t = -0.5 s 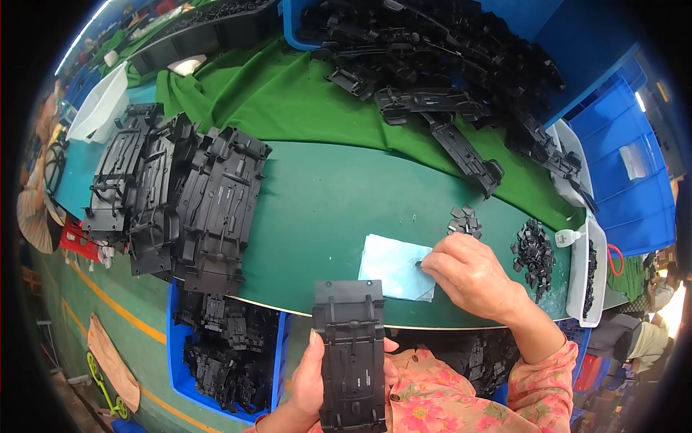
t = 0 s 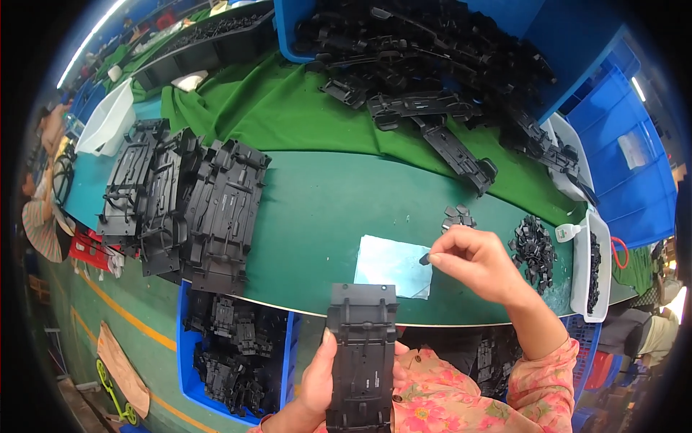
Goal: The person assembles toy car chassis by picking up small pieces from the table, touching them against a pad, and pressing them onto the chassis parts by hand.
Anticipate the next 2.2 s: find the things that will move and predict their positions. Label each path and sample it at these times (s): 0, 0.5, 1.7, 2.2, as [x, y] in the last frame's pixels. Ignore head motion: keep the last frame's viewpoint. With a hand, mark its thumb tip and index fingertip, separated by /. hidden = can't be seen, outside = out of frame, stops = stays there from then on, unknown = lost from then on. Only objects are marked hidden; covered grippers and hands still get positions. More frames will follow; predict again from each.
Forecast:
black toy car chassis: [361, 358] [415, 374] [434, 389] [432, 383]
small black plastic piece: [425, 260] [455, 291] [454, 313] hidden
left hand: [320, 327]/[394, 339] [413, 347]/[445, 354] [448, 354]/[465, 361] [427, 346]/[458, 361]
right hand: [435, 261]/[435, 257] [465, 288]/[462, 290] [461, 323]/[463, 319] [463, 324]/[461, 315]

